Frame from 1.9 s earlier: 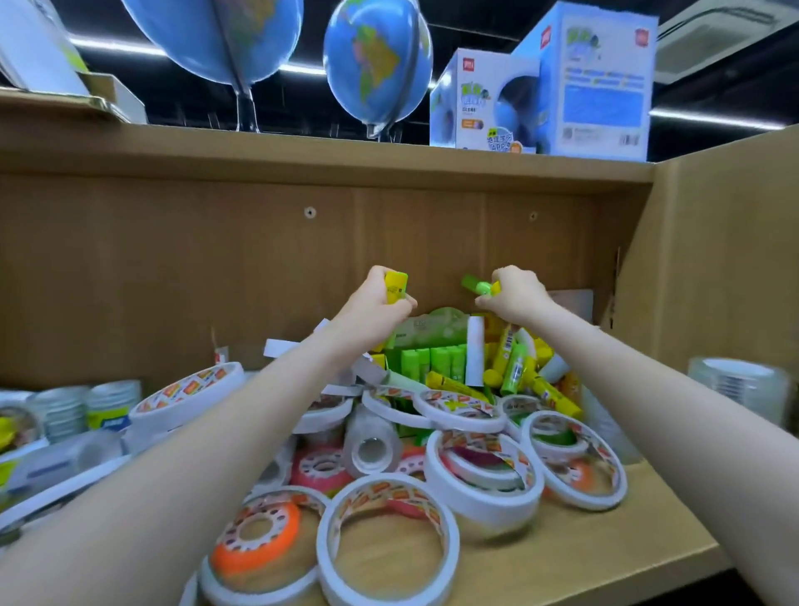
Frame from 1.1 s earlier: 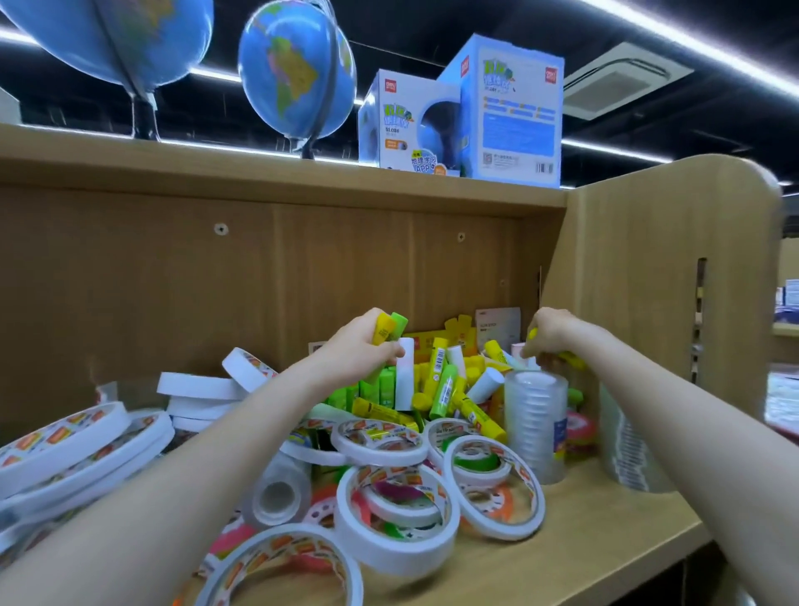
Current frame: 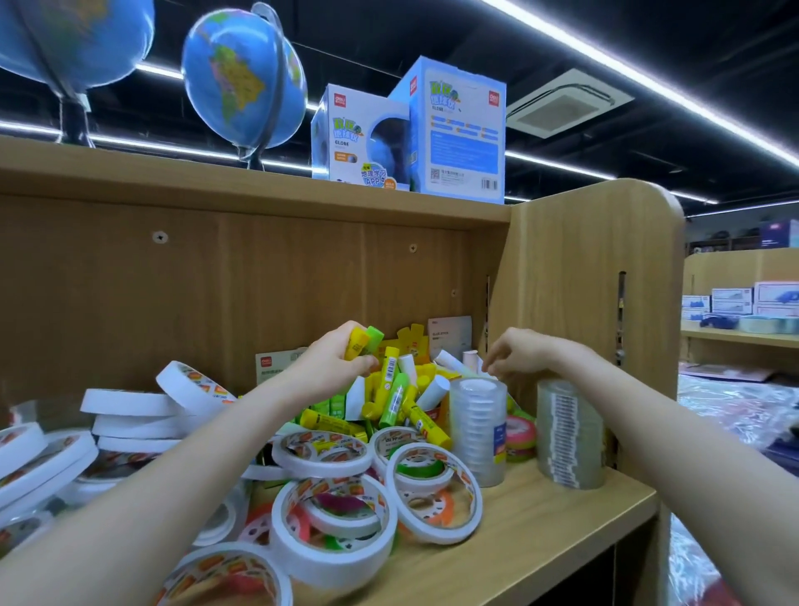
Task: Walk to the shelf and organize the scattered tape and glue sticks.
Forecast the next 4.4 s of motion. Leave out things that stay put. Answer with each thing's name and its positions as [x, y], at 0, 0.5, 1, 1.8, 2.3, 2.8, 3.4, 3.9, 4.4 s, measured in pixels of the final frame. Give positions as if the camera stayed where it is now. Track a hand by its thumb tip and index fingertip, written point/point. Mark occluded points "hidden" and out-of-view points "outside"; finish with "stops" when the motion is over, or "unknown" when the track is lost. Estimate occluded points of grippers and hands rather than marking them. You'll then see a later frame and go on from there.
yellow glue stick: [356, 342] [362, 347] [346, 345] [374, 348] [429, 354] hidden hidden hidden hidden
green glue stick: [372, 339] [380, 343] [379, 354] hidden hidden hidden hidden hidden hidden
white tape roll: [196, 389] [196, 389] [196, 389] [196, 389] [196, 389] [208, 407] [189, 327] [147, 377] [136, 342]
white tape roll: [129, 402] [129, 402] [129, 402] [129, 402] [129, 402] [129, 402] [129, 402] [120, 402] [109, 369]
white tape roll: [12, 447] [12, 447] [12, 447] [12, 447] [12, 447] [12, 447] [12, 447] [1, 458] outside
left hand: [375, 357]/[377, 346] [384, 359]/[388, 346] [368, 359]/[363, 355] [376, 357]/[373, 355] [307, 364]/[323, 356] [158, 395]/[183, 395] outside outside outside
right hand: [495, 369]/[488, 372] [493, 357]/[486, 359] [385, 340]/[381, 341] [376, 335]/[369, 336] [434, 354]/[424, 340] [314, 365]/[303, 374] [173, 340]/[155, 354] [126, 430]/[105, 376] [117, 387]/[93, 335]

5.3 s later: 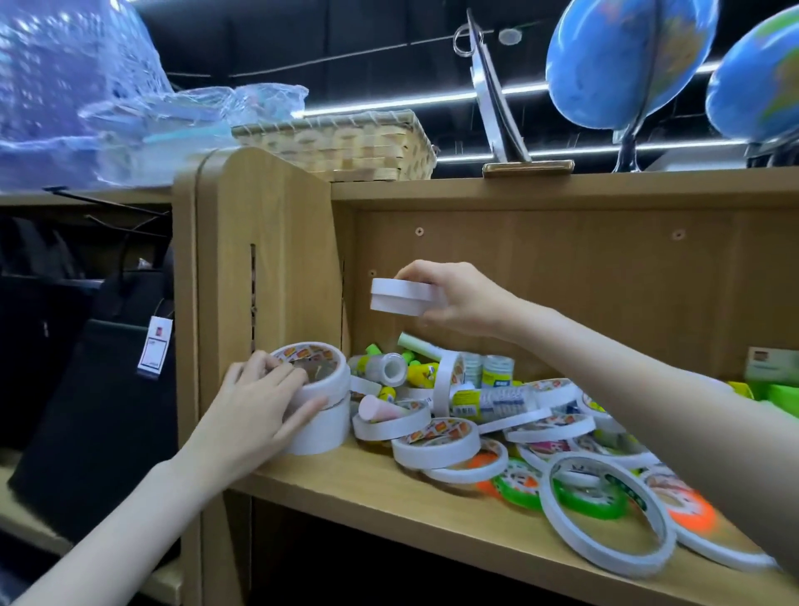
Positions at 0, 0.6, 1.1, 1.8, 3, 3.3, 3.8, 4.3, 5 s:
white tape roll: [404, 290] [319, 333] [325, 331] [322, 333] [355, 349] [358, 348] [335, 336] [335, 336] hidden
white tape roll: [402, 305] [325, 352] [335, 348] [333, 351] hidden hidden hidden hidden hidden
bunch of yellow and green glue sticks: [423, 374] [423, 374] [423, 374] [423, 374] [429, 357] [430, 353] [491, 308] [540, 314] outside
left hand: [320, 392]/[294, 405] [325, 363]/[305, 346] [341, 331]/[310, 348] [337, 335]/[312, 352] [374, 330]/[373, 338] [372, 329]/[372, 338] [429, 338]/[440, 340] [442, 365]/[446, 369] [759, 323]/[767, 321]
right hand: [420, 317]/[397, 281] [357, 317]/[350, 298] [338, 362]/[331, 348] [360, 347]/[356, 343] [407, 387]/[398, 372] [424, 365]/[420, 354] [476, 300]/[476, 295] [528, 304]/[526, 301] outside

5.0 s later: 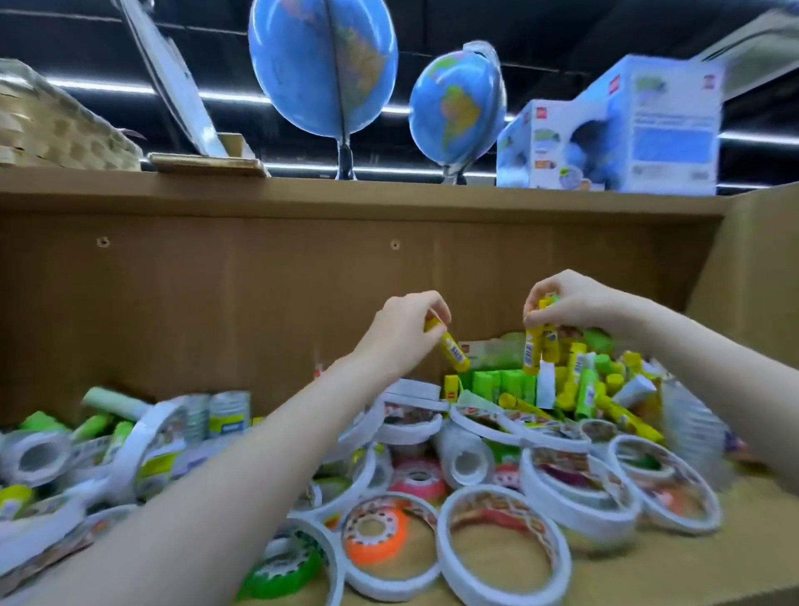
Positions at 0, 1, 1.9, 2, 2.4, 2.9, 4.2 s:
bunch of yellow and green glue sticks: [544, 335] [606, 338] [636, 345] [611, 356] [596, 358] hidden hidden
yellow glue stick: [448, 346] [531, 396] [524, 398] stops
left hand: [440, 324]/[447, 322] [517, 389]/[519, 386] [516, 370]/[522, 371] [506, 370]/[512, 372] [499, 374]/[506, 374] [405, 372]/[418, 375] outside
right hand: [525, 324]/[527, 322] [579, 318]/[608, 306] [617, 320]/[610, 313] [599, 333]/[581, 320] [582, 360]/[579, 326] [508, 349]/[495, 342] [113, 447]/[63, 432]

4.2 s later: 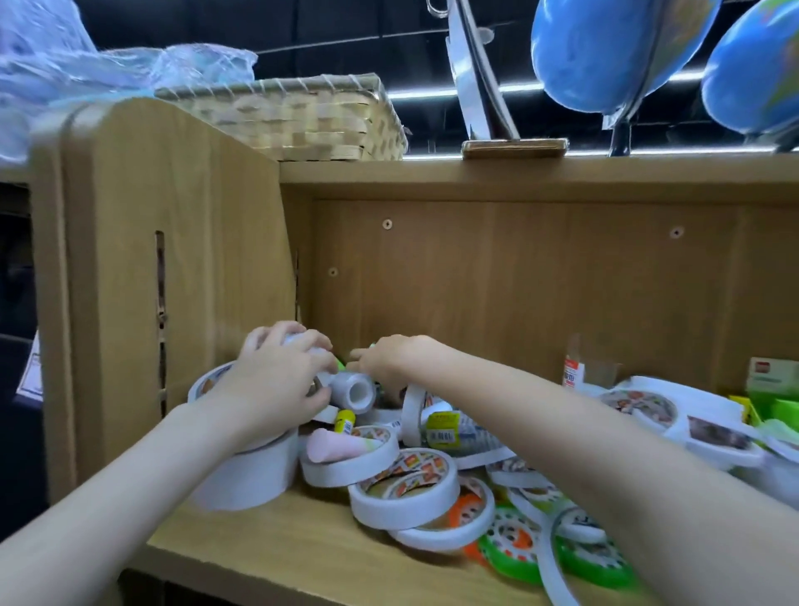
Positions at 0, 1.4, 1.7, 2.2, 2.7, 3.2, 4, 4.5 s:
bunch of green glue sticks: hidden [331, 308] [323, 301] [325, 300] [414, 283] [700, 306] [795, 348] [791, 343]
green glue stick: hidden [340, 367] [340, 367] [395, 346] [472, 316] [687, 329] [776, 375] [774, 369]
pale mint glue stick: hidden hidden hidden [413, 370] [542, 326] outside outside outside
left hand: [329, 382]/[342, 371] [324, 323]/[318, 322] [319, 313]/[311, 314] [315, 312]/[309, 313] [414, 297]/[400, 302] [690, 320]/[672, 309] [776, 370]/[752, 360] [773, 366]/[745, 359]
right hand: [390, 396]/[353, 375] [382, 379]/[348, 357] [367, 367]/[342, 347] [378, 376]/[368, 376] [481, 285]/[474, 284] [784, 287]/[760, 296] [794, 361]/outside outside

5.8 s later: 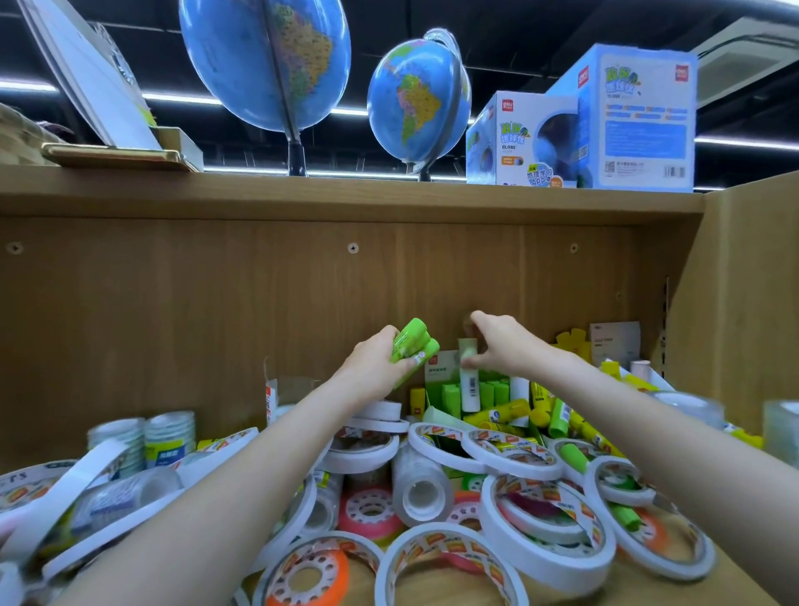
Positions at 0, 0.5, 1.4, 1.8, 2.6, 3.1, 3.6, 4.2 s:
bunch of green glue sticks: [411, 340] [428, 359] [440, 376] [440, 387] [440, 387] [430, 365] [441, 395] [441, 395]
green glue stick: [424, 351] [437, 378] hidden hidden hidden hidden hidden hidden
green glue stick with barcode: hidden hidden [507, 335] [505, 349] [501, 353] [501, 352] [491, 337] [457, 369]
left hand: [418, 353]/[401, 351] [433, 377]/[417, 370] [425, 387]/[418, 378] [407, 349]/[433, 350] [423, 365]/[452, 348] [449, 378]/[425, 368] [443, 380]/[421, 367] [402, 384]/[408, 389]
right hand: [458, 363]/[467, 333] [463, 375]/[489, 349] [512, 315]/[516, 316] [503, 333]/[506, 329] [496, 335]/[497, 333] [498, 334]/[497, 330] [485, 319]/[503, 301] [472, 349]/[490, 339]

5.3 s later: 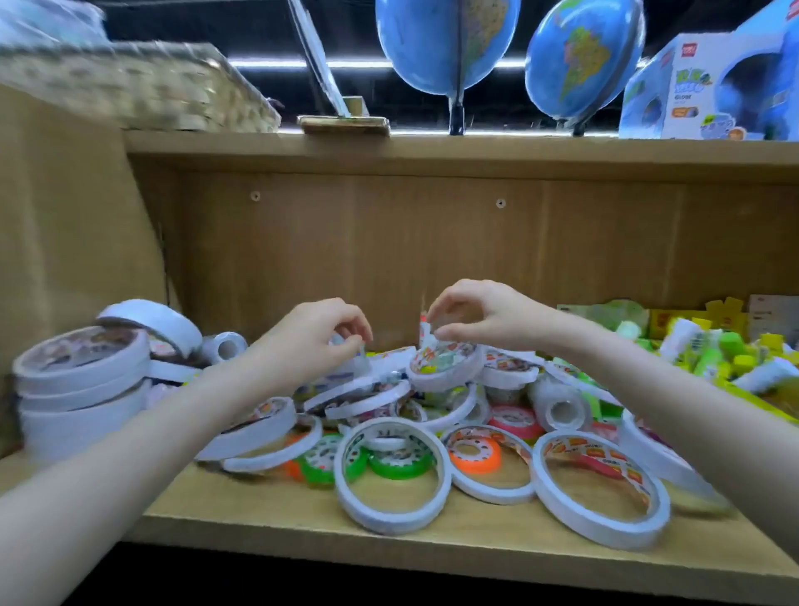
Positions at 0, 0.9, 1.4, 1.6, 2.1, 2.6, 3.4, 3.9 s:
pink glue stick: hidden [179, 396] [163, 403] [135, 385] [100, 351] [438, 297] [698, 308] [747, 317]
white glue stick: hidden [256, 379] [264, 374] [243, 309] [256, 320] [586, 270] outside outside
yellow glue stick: hidden hidden [145, 387] [145, 387] [184, 321] [528, 271] outside hidden
left hand: [359, 337]/[371, 343] [177, 392]/[194, 382] [154, 396]/[173, 385] [115, 377]/[130, 371] [84, 345]/[103, 332] [428, 287]/[435, 279] [690, 302]/[700, 293] [737, 303]/[755, 292]
right hand: [433, 332]/[426, 324] [278, 371]/[291, 366] [279, 388]/[274, 361] [257, 333]/[243, 313] [256, 340]/[262, 335] [544, 280]/[550, 281] outside outside

